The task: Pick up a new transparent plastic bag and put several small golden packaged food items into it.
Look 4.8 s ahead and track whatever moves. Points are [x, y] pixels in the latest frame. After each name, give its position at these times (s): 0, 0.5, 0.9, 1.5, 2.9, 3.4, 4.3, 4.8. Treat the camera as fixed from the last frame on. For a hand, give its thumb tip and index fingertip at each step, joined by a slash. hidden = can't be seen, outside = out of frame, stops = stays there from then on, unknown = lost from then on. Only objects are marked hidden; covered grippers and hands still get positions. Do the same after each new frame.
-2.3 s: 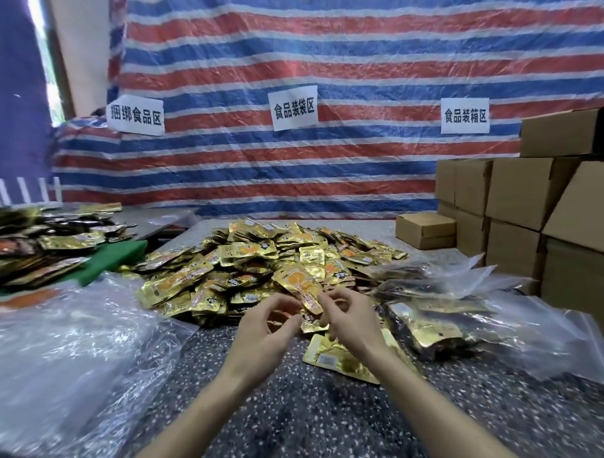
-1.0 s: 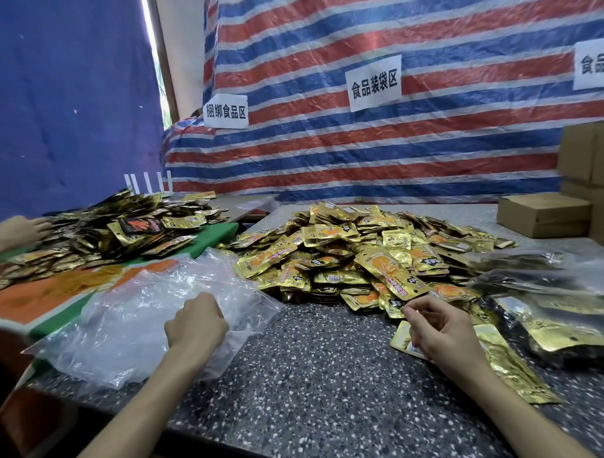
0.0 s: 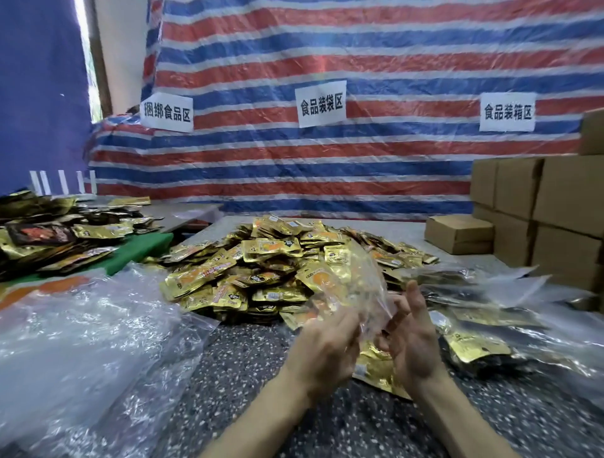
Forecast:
transparent zip bag: [349, 297] [334, 338] [329, 337] [315, 323] [279, 336] [277, 335] [280, 326] [255, 330]
bunch of golden snack packets: hidden hidden hidden hidden [354, 295] [345, 313] [282, 354] [265, 368]
left hand: [355, 331]/[357, 326] [337, 318]/[335, 348] [309, 305]/[312, 327] [287, 298]/[289, 323] [290, 291]/[292, 316] [301, 286]/[306, 311] [281, 273]/[289, 294] [272, 275]/[286, 289]
right hand: [409, 285]/[364, 305] [347, 329]/[354, 333] [378, 311]/[378, 326] [343, 291]/[351, 288] [370, 295]/[354, 261] [349, 281]/[345, 269] [343, 260]/[323, 251] [349, 324]/[351, 306]

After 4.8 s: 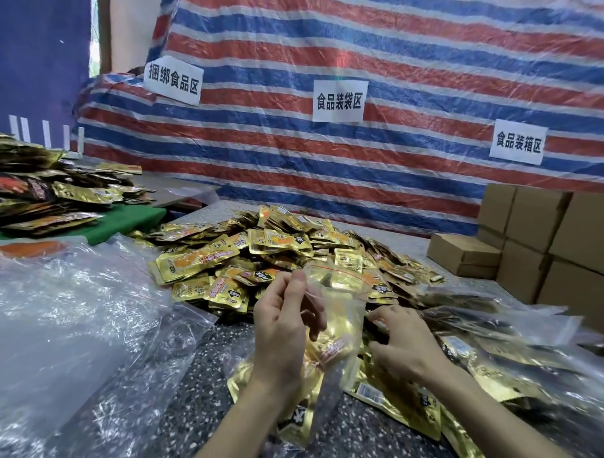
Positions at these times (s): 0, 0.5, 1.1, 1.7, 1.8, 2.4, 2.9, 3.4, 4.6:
transparent zip bag: [316, 359] [315, 355] [317, 361] [312, 356] [315, 357] [325, 335] [342, 347] [363, 352] [392, 390]
bunch of golden snack packets: [288, 392] [294, 381] [295, 389] [295, 402] [297, 403] [324, 376] [334, 388] [360, 412] [412, 457]
small golden snack packets: hidden [359, 289] [384, 232] [318, 316] [323, 342] [328, 325] [339, 336] [361, 352] [395, 405]
left hand: [305, 277]/[320, 297] [300, 269]/[314, 296] [302, 276]/[317, 298] [293, 264]/[310, 289] [297, 265]/[314, 290] [290, 262]/[286, 235] [288, 262]/[294, 256] [310, 235]/[308, 228] [362, 273]/[358, 273]
right hand: [365, 340]/[366, 319] [332, 303]/[347, 315] [385, 233]/[388, 235] [329, 270]/[336, 307] [323, 294]/[342, 318] [365, 264]/[378, 266] [422, 273]/[407, 270] [465, 279]/[448, 245] [340, 274]/[364, 285]

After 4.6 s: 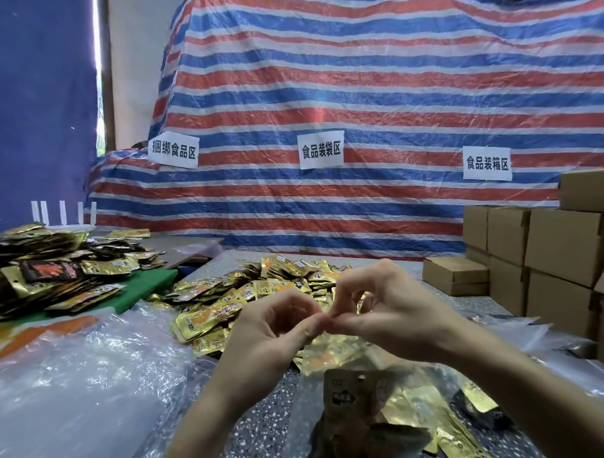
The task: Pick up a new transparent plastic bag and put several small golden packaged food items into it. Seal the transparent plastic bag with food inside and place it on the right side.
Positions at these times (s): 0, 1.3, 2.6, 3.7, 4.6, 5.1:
transparent zip bag: [354, 397] [374, 395] [375, 394] [463, 293] [466, 327] [466, 327]
transparent zip bag: hidden hidden hidden hidden [96, 425] [127, 426]
bunch of golden snack packets: [368, 437] [379, 440] [370, 425] [447, 304] hidden hidden
small golden snack packets: [357, 406] [360, 398] [356, 404] [460, 299] hidden hidden
left hand: [328, 321]/[328, 320] [316, 306]/[315, 309] [321, 316]/[327, 312] [358, 348]/[366, 343] [305, 387]/[316, 382] [215, 407]/[194, 420]
right hand: [315, 323]/[332, 328] [419, 331]/[426, 341] [382, 341]/[379, 340] [487, 298]/[485, 298] [349, 346]/[357, 379] [357, 359]/[359, 388]

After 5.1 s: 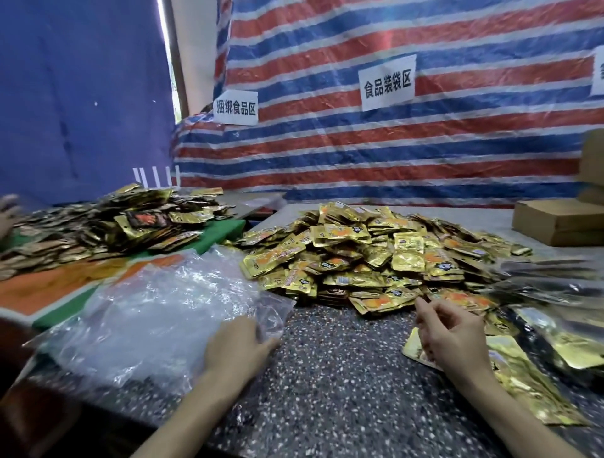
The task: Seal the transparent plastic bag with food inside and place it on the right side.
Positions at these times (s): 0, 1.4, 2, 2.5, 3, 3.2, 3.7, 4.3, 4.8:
transparent zip bag: [203, 335] [397, 350] [384, 323] [376, 315] [356, 310] [350, 305] [353, 311] [364, 308] [335, 324]
bunch of black and golden snack packets: hidden hidden hidden hidden hidden hidden [455, 245] [441, 248] [417, 286]
left hand: [276, 332]/[259, 340] [409, 293]/[406, 327] [370, 276]/[372, 299] [364, 274]/[371, 301] [378, 283]/[379, 310] [373, 280]/[375, 305] [375, 280]/[378, 307] [373, 273]/[379, 304] [358, 268]/[369, 306]
right hand: [416, 300]/[418, 328] [409, 305]/[406, 307] [482, 278]/[468, 282] [473, 326]/[459, 296] [405, 284]/[449, 260] [422, 279]/[441, 260] [470, 227]/[475, 251] [470, 221]/[460, 247] [433, 248]/[426, 275]

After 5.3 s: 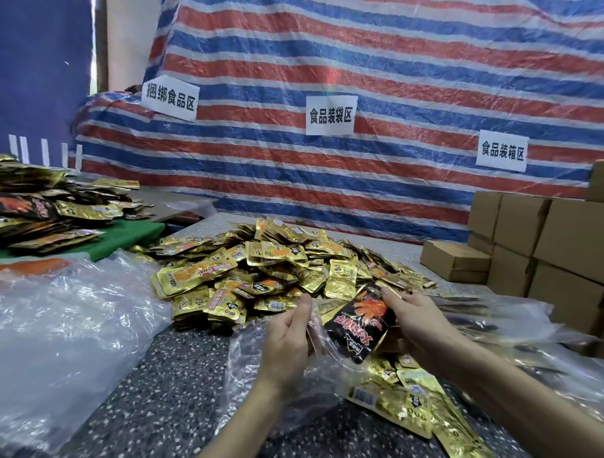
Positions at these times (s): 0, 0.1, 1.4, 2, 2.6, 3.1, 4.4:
transparent zip bag: [293, 373] [311, 379] [318, 356] [303, 337] [310, 352] [306, 372] [333, 361]
bunch of black and golden snack packets: [361, 323] [364, 317] [313, 377] [303, 359] [307, 378] [305, 392] [342, 376]
small golden snack packets: [342, 279] [342, 279] [342, 279] [339, 279] [369, 260] [347, 292] [321, 390]
left hand: [313, 301]/[322, 343] [329, 305]/[327, 349] [301, 283]/[311, 304] [294, 284]/[308, 306] [305, 291]/[312, 314] [304, 286]/[318, 308] [313, 289]/[318, 291]
right hand: [379, 287]/[372, 311] [380, 275]/[380, 301] [362, 277]/[360, 280] [330, 280]/[352, 287] [372, 256]/[371, 262] [342, 295]/[349, 294] [387, 339]/[397, 328]

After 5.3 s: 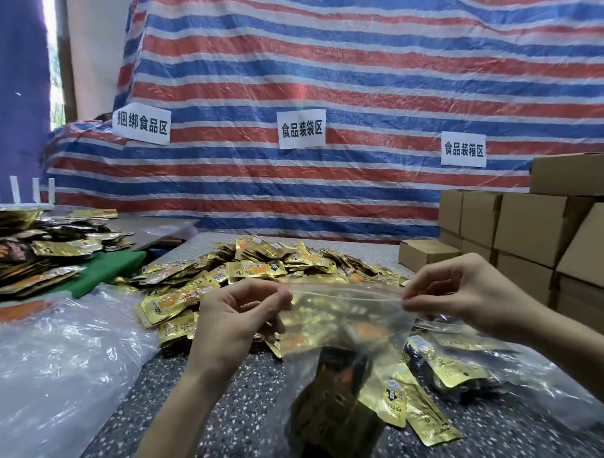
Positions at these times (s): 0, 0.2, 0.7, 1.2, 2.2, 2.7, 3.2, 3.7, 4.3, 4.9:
transparent zip bag: [340, 368] [340, 369] [339, 379] [332, 392] [329, 394] [329, 396] [320, 387] [319, 387] [323, 383] [424, 237]
bunch of black and golden snack packets: [338, 392] [340, 388] [336, 395] [331, 397] [331, 400] [328, 398] [325, 404] [325, 407] [331, 405] [419, 254]
small golden snack packets: [330, 420] [333, 417] [328, 431] [325, 437] [321, 443] [320, 439] [309, 448] [304, 453] [307, 447] [402, 266]
left hand: [287, 296]/[288, 292] [288, 286]/[286, 289] [307, 298]/[306, 300] [296, 304]/[296, 304] [299, 304]/[296, 313] [293, 301]/[293, 307] [266, 294]/[272, 295] [260, 292]/[266, 291] [270, 285]/[274, 283] [347, 320]/[349, 313]
right hand: [410, 311]/[404, 304] [408, 301]/[407, 304] [304, 316]/[305, 276] [292, 308]/[298, 307] [291, 309]/[299, 311] [298, 308]/[305, 310] [341, 306]/[348, 311] [387, 315]/[388, 320] [391, 310]/[403, 328] [487, 236]/[478, 221]

